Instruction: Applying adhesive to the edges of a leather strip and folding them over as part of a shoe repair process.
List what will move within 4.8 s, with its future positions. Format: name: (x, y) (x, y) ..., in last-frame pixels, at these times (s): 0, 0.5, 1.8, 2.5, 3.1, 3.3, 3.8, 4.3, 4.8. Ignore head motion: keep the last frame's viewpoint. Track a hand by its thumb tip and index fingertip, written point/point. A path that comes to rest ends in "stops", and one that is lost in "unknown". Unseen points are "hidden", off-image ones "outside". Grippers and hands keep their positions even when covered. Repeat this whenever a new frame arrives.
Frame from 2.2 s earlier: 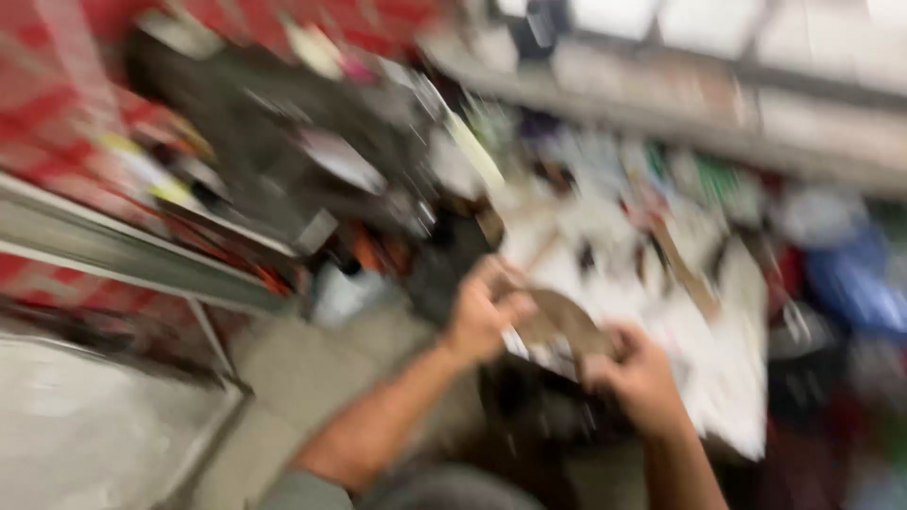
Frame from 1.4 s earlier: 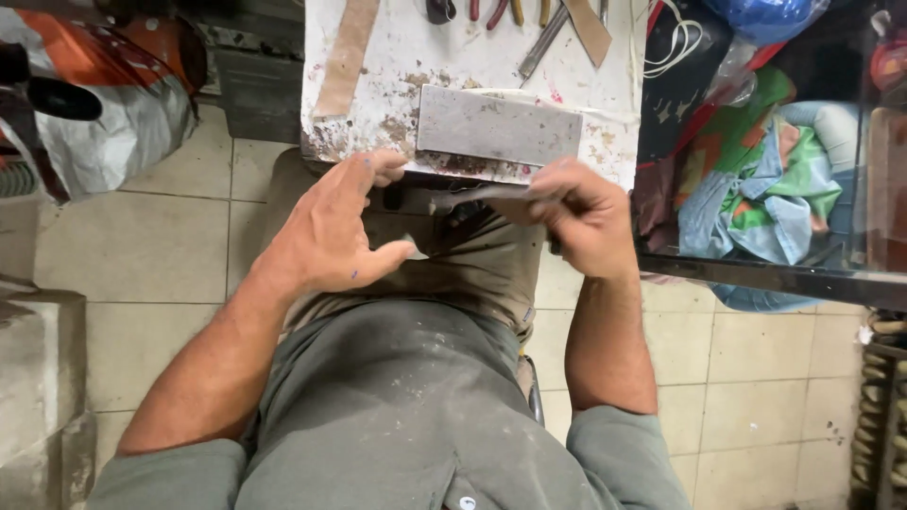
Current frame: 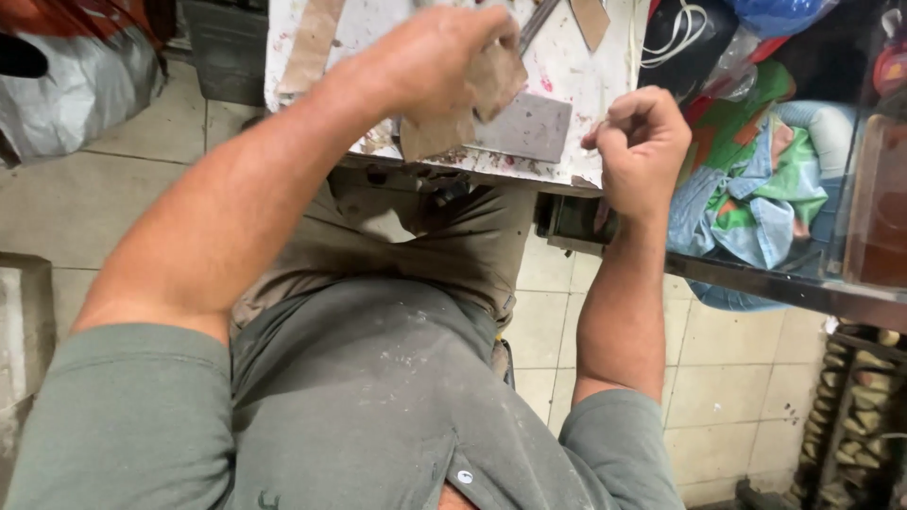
curved tan leather piece with a notch: (468, 102) (443, 118) stops
thin white reinforcing tape: (590, 142) (536, 141) (547, 78) (461, 62) (453, 76) (462, 80) (451, 95) (454, 107) (440, 114)
left hand: (469, 96)/(503, 53) (521, 146)/(528, 122) (441, 2)/(424, 11) (444, 84)/(438, 57) (430, 74)/(428, 91) (415, 75)/(422, 74) (437, 95)/(441, 85) (423, 95)/(439, 95) (416, 94)/(416, 77)
right hand: (608, 125)/(612, 119) (562, 153)/(562, 159) (711, 121)/(789, 61) (479, 70)/(494, 48) (465, 81)/(489, 63) (473, 85)/(498, 65) (462, 100)/(482, 82) (477, 104)/(482, 83) (450, 118)/(473, 104)

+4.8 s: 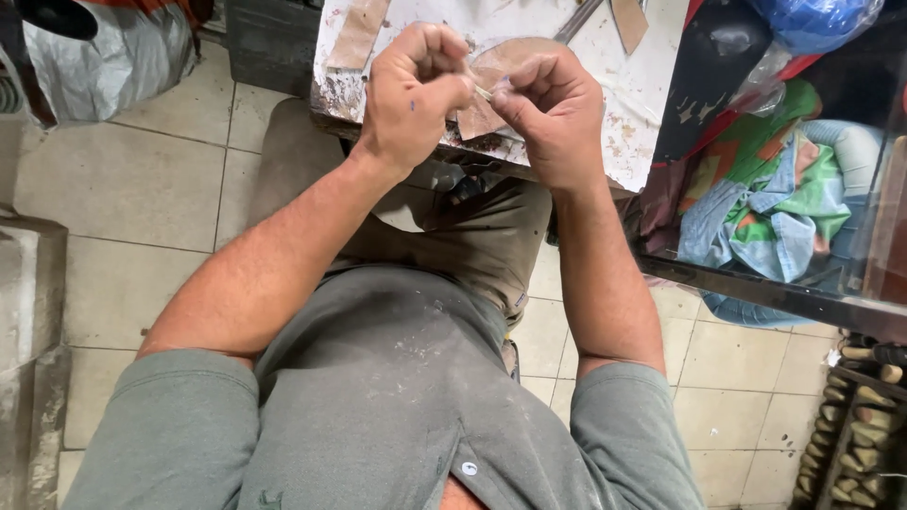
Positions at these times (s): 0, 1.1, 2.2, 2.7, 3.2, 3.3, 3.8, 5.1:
curved tan leather piece with a notch: (496, 74) (516, 138) (519, 114) (527, 127) (521, 123) (521, 123) (515, 127) (518, 129)
thin white reinforcing tape: (483, 92) (487, 85) hidden (468, 105) (460, 98) stops
left hand: (462, 71)/(465, 53) (490, 102)/(478, 26) (458, 140)/(457, 102) (445, 124)/(432, 111) (426, 111)/(449, 99) (430, 114)/(450, 98) (425, 118)/(443, 98) (433, 118)/(448, 98)
right hand: (492, 97)/(517, 84) (501, 87)/(499, 78) (516, 57)/(511, 62) (498, 93)/(486, 89) (495, 91)/(495, 80) (495, 90)/(496, 78) (488, 89)/(492, 76) (491, 87)/(487, 77)

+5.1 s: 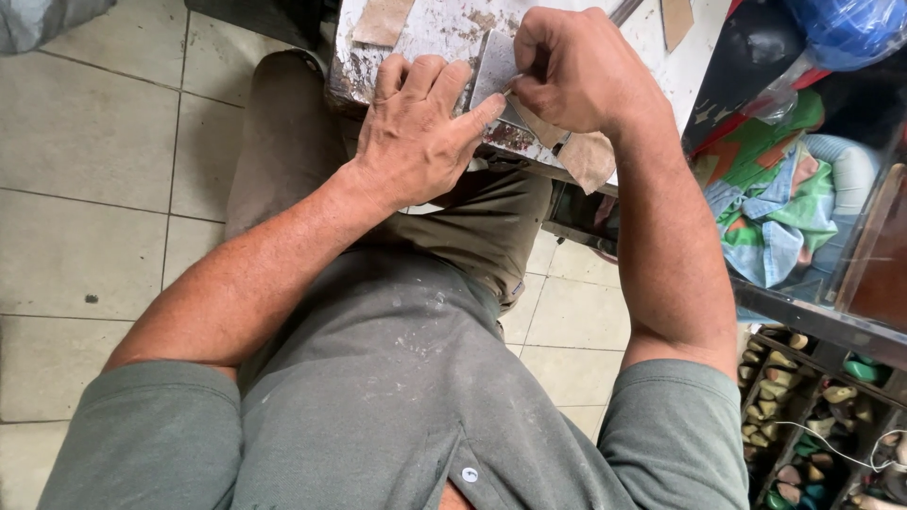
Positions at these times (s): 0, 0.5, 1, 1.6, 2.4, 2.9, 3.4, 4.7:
curved tan leather piece with a notch: (567, 139) (566, 140) (556, 148) (545, 143) (537, 146) (522, 146) (525, 145) (529, 133)
thin white reinforcing tape: (507, 92) (507, 92) (506, 90) (503, 104) (524, 92) (511, 100) (518, 96) (526, 91)
left hand: (475, 118)/(498, 98) (471, 118)/(496, 99) (497, 147)/(496, 97) (499, 157)/(485, 123) (499, 144)/(493, 116) (491, 139)/(490, 115) (502, 135)/(507, 103) (501, 132)/(512, 92)
right hand: (537, 83)/(535, 73) (534, 83)/(533, 76) (528, 79)/(530, 58) (513, 88)/(542, 80) (527, 98)/(532, 86) (524, 98)/(523, 99) (525, 97)/(525, 101) (541, 94)/(537, 89)

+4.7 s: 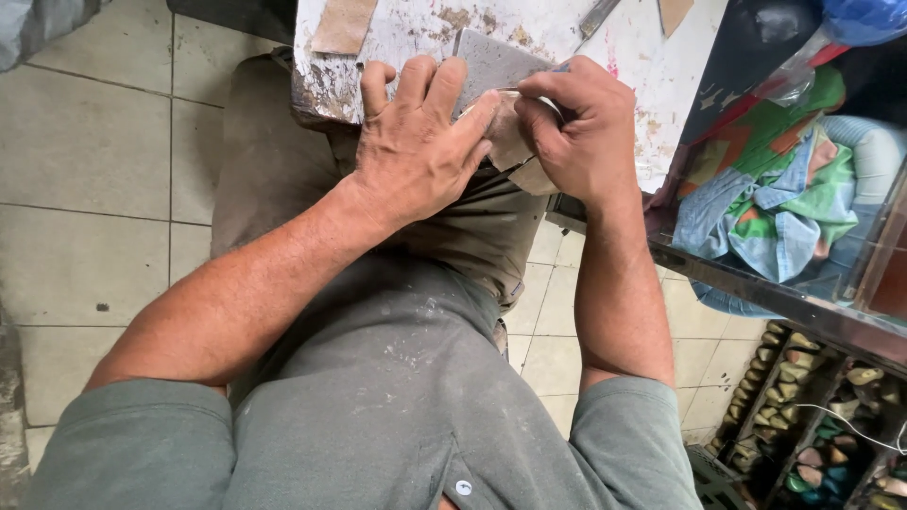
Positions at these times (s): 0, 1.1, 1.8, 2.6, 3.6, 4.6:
thin white reinforcing tape: (507, 93) (513, 102) (510, 125) (509, 108) (506, 106) (523, 100)
left hand: (483, 139)/(490, 97) (494, 103)/(474, 116) (498, 122)/(480, 114) (502, 122)/(479, 114) (480, 110)/(492, 121) (496, 109)/(484, 118)
right hand: (525, 96)/(519, 91) (540, 113)/(527, 113) (552, 148)/(525, 149) (524, 111)/(521, 115) (523, 107)/(512, 106) (542, 100)/(538, 91)

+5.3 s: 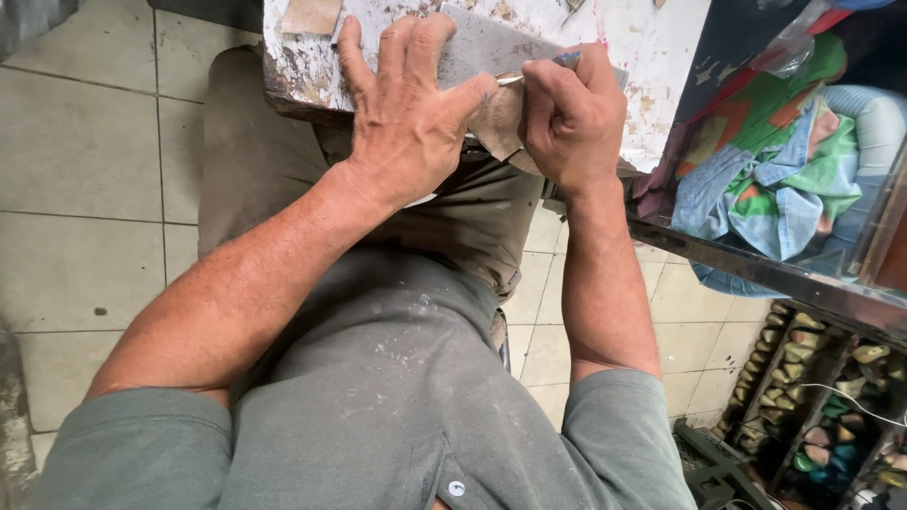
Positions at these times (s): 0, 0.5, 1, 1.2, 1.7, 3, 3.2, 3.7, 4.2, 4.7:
curved tan leather piece with a notch: (506, 125) (507, 125) (504, 128) (505, 128) (503, 128) (516, 125) (517, 120) (515, 119) (524, 123) (527, 122)
left hand: (472, 87)/(482, 94) (447, 110)/(494, 89) (459, 104)/(494, 93) (460, 96)/(494, 89) (454, 106)/(495, 88) (500, 90)/(474, 100) (497, 88)/(473, 102) (499, 88)/(473, 99) (509, 91)/(486, 90) (496, 81)/(478, 112)
right hand: (538, 70)/(526, 72) (533, 70)/(528, 76) (530, 81)/(519, 78) (528, 93)/(533, 94) (520, 91)/(515, 83) (548, 86)/(535, 84) (551, 77)/(531, 78) (544, 83)/(526, 77) (555, 96)/(531, 73) (557, 79)/(538, 79)

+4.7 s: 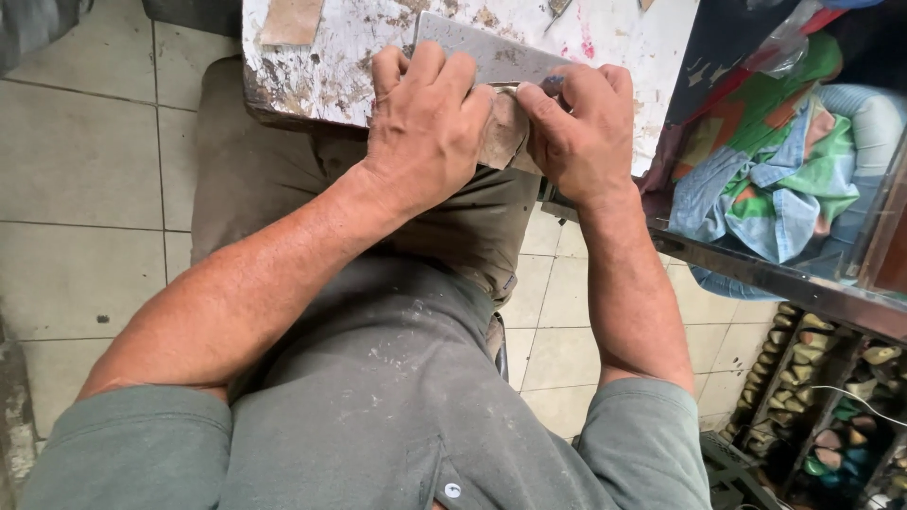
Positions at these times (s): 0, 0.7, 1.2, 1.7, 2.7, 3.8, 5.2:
curved tan leather piece with a notch: (509, 130) (511, 127) (524, 128) (510, 124) (507, 125) (525, 133) (538, 139)
thin white reinforcing tape: (506, 88) (503, 85) (527, 87) (511, 86) (504, 87) hidden (539, 98)
left hand: (475, 91)/(458, 122) (500, 102)/(472, 88) (473, 97)/(469, 108) (463, 99)/(448, 115) (487, 118)/(455, 106) (500, 92)/(546, 52) (474, 123)/(486, 130)
right hand: (539, 87)/(519, 88) (539, 82)/(521, 86) (556, 99)/(548, 94) (558, 97)/(534, 91) (543, 85)/(524, 87) (560, 91)/(543, 89) (553, 110)/(567, 108)

